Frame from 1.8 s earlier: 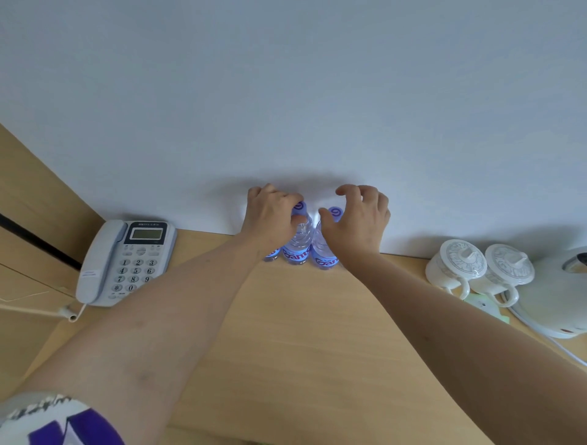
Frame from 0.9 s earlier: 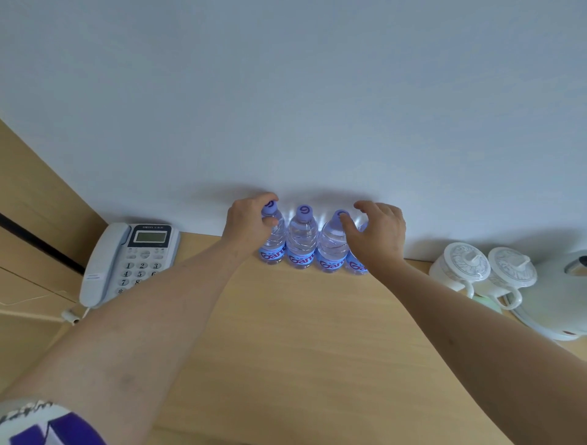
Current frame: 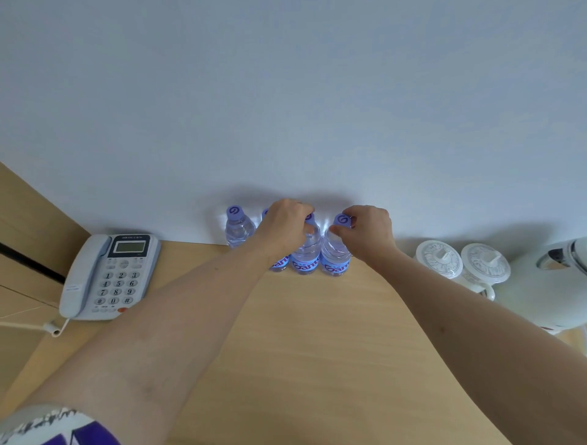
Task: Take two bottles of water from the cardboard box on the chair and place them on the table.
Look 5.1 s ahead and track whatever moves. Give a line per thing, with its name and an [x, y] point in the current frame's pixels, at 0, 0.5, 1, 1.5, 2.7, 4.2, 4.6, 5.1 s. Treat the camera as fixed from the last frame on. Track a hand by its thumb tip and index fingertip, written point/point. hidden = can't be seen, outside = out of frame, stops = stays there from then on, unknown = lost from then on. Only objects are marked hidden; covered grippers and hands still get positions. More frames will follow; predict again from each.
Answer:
water bottle with purple cap: [241, 235] [241, 235] [242, 239] [233, 239] [206, 313] hidden hidden hidden
water bottle with purple cap: [337, 246] [339, 246] [326, 254] [326, 254] [326, 254] hidden hidden hidden
left hand: [302, 226]/[297, 225] [303, 223]/[301, 220] [240, 229]/[230, 208] [243, 236]/[233, 213] outside unknown
right hand: [334, 226]/[342, 223] [333, 227]/[345, 217] [298, 220]/[315, 222] [298, 221]/[311, 223] outside unknown

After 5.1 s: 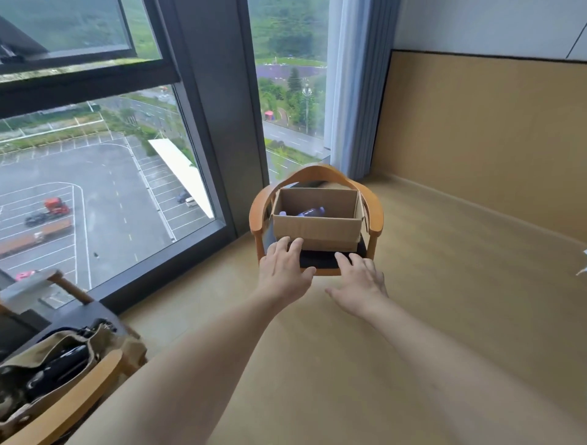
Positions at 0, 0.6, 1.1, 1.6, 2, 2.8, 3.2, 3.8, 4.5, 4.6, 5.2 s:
water bottle with purple cap: [311, 213] [311, 213] [311, 213] [311, 213] [311, 213] [306, 209] [299, 186] [232, 176] [100, 374] outside hidden
water bottle with purple cap: hidden hidden [335, 226] [335, 226] [336, 226] [333, 215] [321, 191] [261, 175] [151, 296] [129, 348] hidden
left hand: [312, 265]/[298, 239] [289, 191]/[284, 180] [298, 190]/[292, 181] [311, 203]/[305, 198] [314, 215]/[309, 210] [307, 212]/[303, 204] [305, 184]/[298, 179] [245, 171]/[226, 168] [122, 331]/[58, 375] [103, 389]/outside unknown
right hand: [326, 283]/[338, 251] [309, 204]/[320, 189] [323, 201]/[324, 193] [334, 219]/[329, 214] [331, 223]/[327, 220] [329, 213]/[330, 209] [316, 187]/[318, 185] [252, 176]/[257, 169] [131, 309]/[125, 297] [107, 371]/[94, 358] unknown

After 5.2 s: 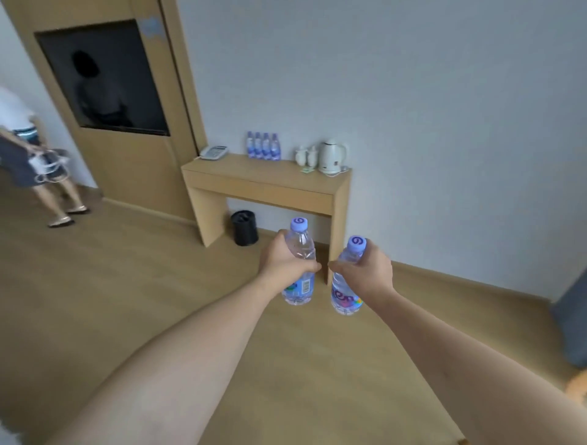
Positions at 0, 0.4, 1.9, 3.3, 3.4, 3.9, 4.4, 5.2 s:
water bottle with purple cap: [298, 261] [259, 234] [202, 146] [233, 142] stops
water bottle with purple cap: [349, 276] [299, 239] [224, 154] [244, 145] stops
left hand: [323, 266]/[301, 244] [277, 234]/[260, 222] [212, 148]/[204, 143] [239, 146]/[236, 144] [240, 147]/[237, 144] [242, 145]/[241, 144] [242, 143]/[242, 141] [245, 140]/[240, 140]
right hand: [331, 262]/[347, 257] [284, 230]/[295, 226] [216, 149]/[222, 148] [240, 142]/[246, 142] [241, 141]/[247, 143] [244, 141]/[252, 145] [245, 143]/[251, 143] [245, 140]/[252, 140]

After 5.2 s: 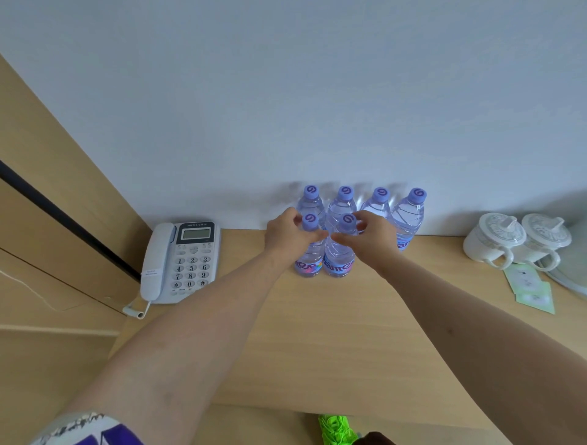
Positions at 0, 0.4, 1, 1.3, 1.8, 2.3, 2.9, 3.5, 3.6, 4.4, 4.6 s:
water bottle with purple cap: [309, 246] [309, 245] [311, 245] [312, 245] [310, 246] [309, 245] [309, 245] [306, 259] [306, 259] [306, 259] hidden
left hand: [328, 232]/[304, 227] [329, 230]/[302, 225] [323, 232]/[310, 223] [330, 236]/[302, 228] [327, 236]/[300, 227] [324, 236]/[300, 228] [320, 235]/[302, 227] [321, 252]/[305, 221] [336, 266]/[320, 233] outside unknown
right hand: [333, 234]/[347, 219] [339, 237]/[348, 225] [335, 234]/[346, 220] [340, 233]/[350, 220] [338, 235]/[345, 227] [335, 233]/[345, 226] [328, 233]/[348, 224] [342, 268]/[369, 227] [350, 286]/[384, 240] outside unknown

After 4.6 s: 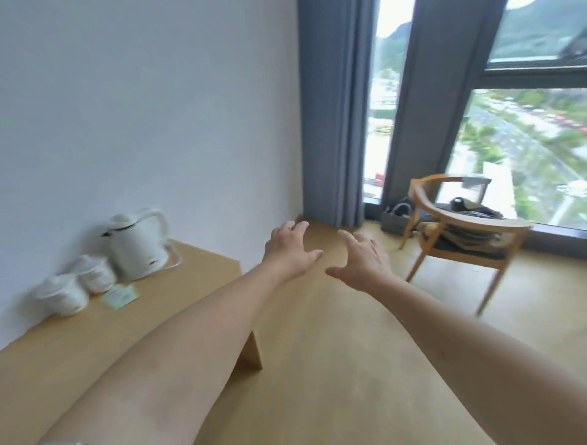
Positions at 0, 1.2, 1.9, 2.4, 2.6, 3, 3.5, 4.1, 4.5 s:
left hand: [322, 249]/[304, 222] outside outside outside outside outside outside outside outside
right hand: [324, 268]/[341, 229] outside outside outside outside outside outside outside outside

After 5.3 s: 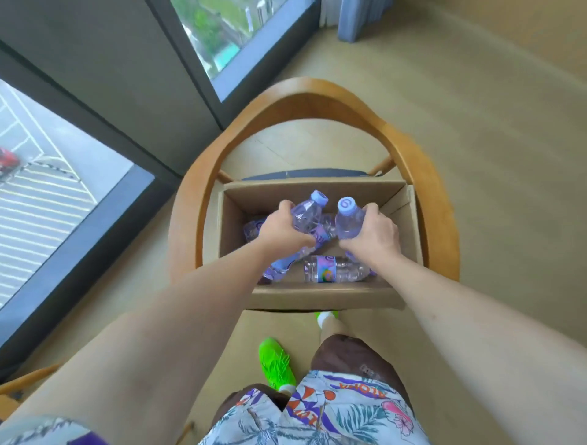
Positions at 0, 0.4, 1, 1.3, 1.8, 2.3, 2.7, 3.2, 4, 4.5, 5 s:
water bottle with purple cap: [295, 229] [239, 207] outside hidden hidden hidden hidden hidden hidden hidden hidden
water bottle with purple cap: [350, 229] [339, 214] [59, 159] hidden hidden hidden hidden hidden hidden hidden hidden
left hand: [311, 240]/[294, 212] [273, 214]/[247, 173] outside unknown
right hand: [339, 241]/[362, 220] [312, 233]/[356, 201] outside unknown

